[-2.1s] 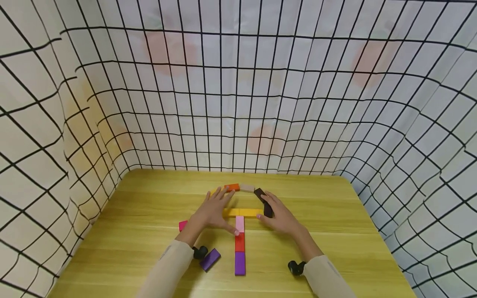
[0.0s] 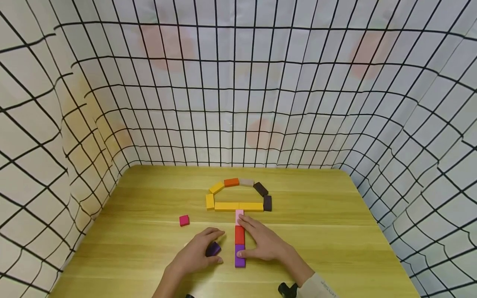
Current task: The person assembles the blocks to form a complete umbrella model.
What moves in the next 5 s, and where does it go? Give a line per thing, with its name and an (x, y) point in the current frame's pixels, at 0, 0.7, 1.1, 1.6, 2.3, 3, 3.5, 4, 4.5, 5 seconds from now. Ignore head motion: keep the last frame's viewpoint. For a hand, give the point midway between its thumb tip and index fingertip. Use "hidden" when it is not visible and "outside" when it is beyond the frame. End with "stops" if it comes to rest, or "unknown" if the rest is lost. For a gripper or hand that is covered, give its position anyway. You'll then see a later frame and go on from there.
purple rectangular block: (213, 250) (213, 249) (215, 256) (223, 268) (229, 272) (231, 273) (231, 273) (231, 273) (228, 277) (228, 277)
left hand: (228, 244) (223, 246) (226, 254) (234, 270) (239, 272) (240, 273) (240, 274) (240, 267) (213, 242) (203, 247)

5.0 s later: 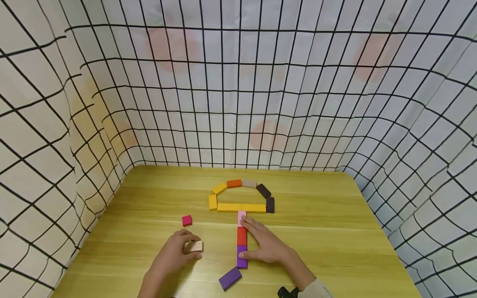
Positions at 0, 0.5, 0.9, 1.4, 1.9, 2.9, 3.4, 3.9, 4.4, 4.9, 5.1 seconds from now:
natural wood rectangular block: (195, 247) (200, 251) (207, 258) (211, 268) stops
left hand: (205, 247) (210, 251) (217, 259) (219, 268) (224, 273) (225, 275) (225, 276) (226, 276) (209, 236) (197, 219) (196, 218)

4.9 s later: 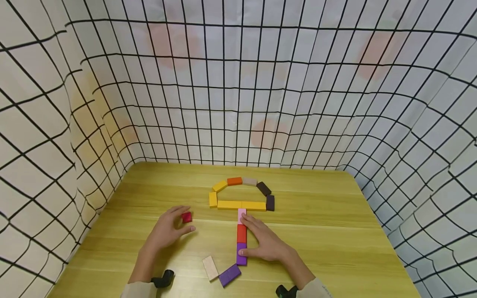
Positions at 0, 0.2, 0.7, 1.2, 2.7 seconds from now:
small magenta cube: (187, 217) (187, 217) (188, 219) (202, 236) (207, 249)
left hand: (197, 216) (196, 216) (195, 218) (209, 235) (214, 247)

